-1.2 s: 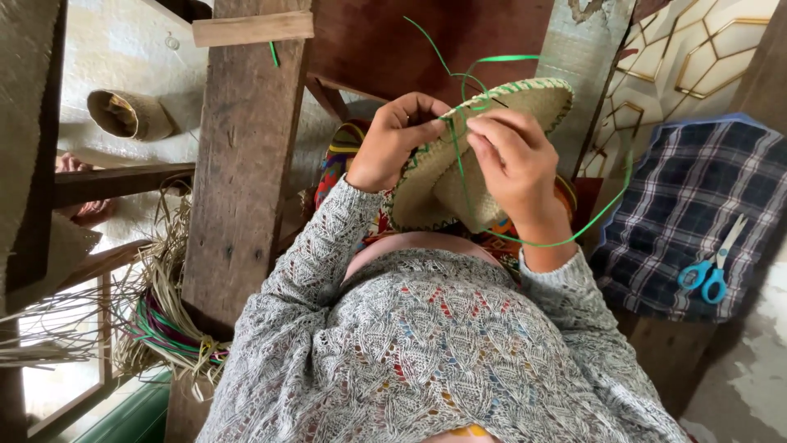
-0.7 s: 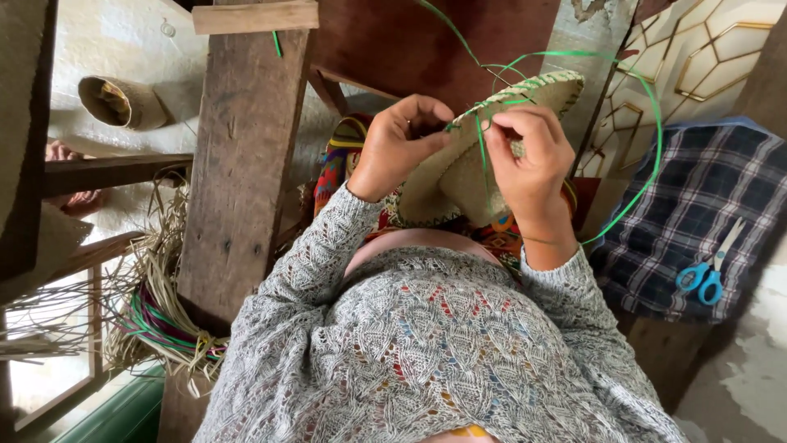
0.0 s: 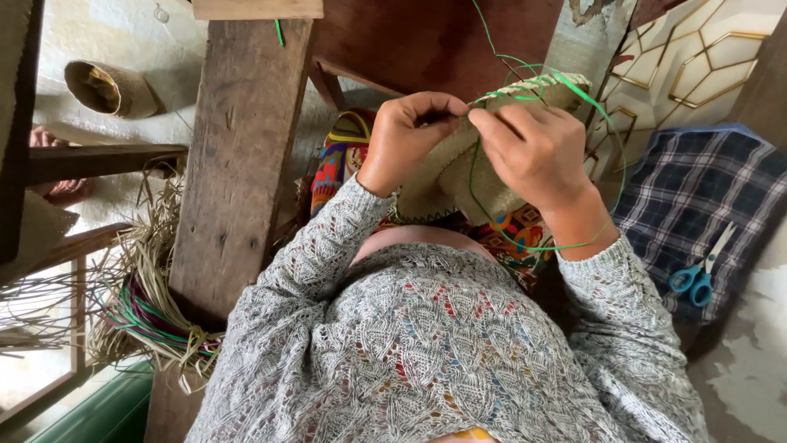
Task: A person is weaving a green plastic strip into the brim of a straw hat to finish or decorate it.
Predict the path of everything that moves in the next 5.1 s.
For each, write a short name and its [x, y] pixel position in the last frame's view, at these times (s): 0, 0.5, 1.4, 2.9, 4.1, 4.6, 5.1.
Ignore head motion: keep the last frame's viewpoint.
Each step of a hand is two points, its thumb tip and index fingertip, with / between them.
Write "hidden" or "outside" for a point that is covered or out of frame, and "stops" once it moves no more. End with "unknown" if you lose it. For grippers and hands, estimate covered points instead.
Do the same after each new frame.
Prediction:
woven straw hat: [486, 166] [479, 163] [493, 162] [485, 151] [493, 136] [489, 138] [479, 131]
long green plastic strip: [605, 117] [583, 132] [600, 88] [489, 109] [481, 118] [506, 185] [460, 90]
left hand: [456, 120]/[465, 107] [459, 114]/[464, 104] [472, 132]/[478, 125] [431, 106]/[428, 86] [431, 83]/[429, 79] [433, 91]/[444, 84] [442, 68]/[447, 45]
right hand: [483, 119]/[477, 115] [495, 102]/[483, 89] [492, 108]/[490, 114] [450, 130]/[460, 142] [442, 177]/[453, 189] [554, 273]/[545, 287] [465, 79]/[471, 59]

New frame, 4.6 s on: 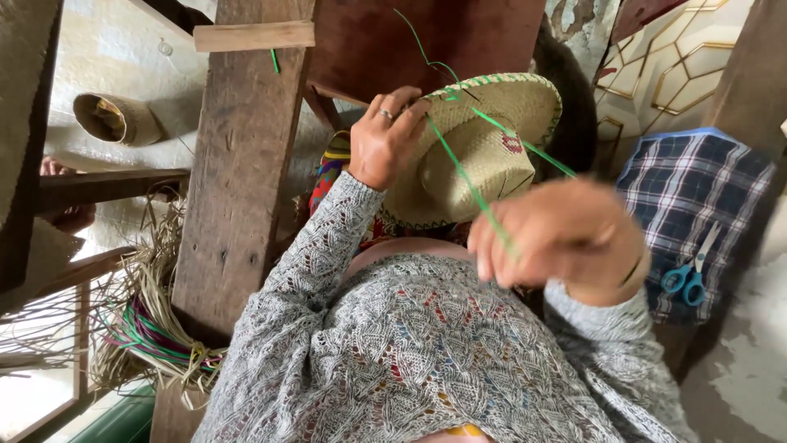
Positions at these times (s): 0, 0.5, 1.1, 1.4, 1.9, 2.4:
long green plastic strip: [477, 191] [441, 107] [486, 90] [466, 49] [433, 72] [451, 97]
left hand: [415, 109]/[425, 102] [423, 88]/[427, 66] [448, 79]/[444, 84] [448, 86]/[432, 105] [428, 87]/[431, 84] [432, 90]/[435, 81]
right hand: [523, 269]/[520, 284] [445, 97]/[449, 79] [450, 137]/[456, 141] [468, 99]/[463, 82] [464, 112]/[458, 117] [468, 202]/[460, 206]

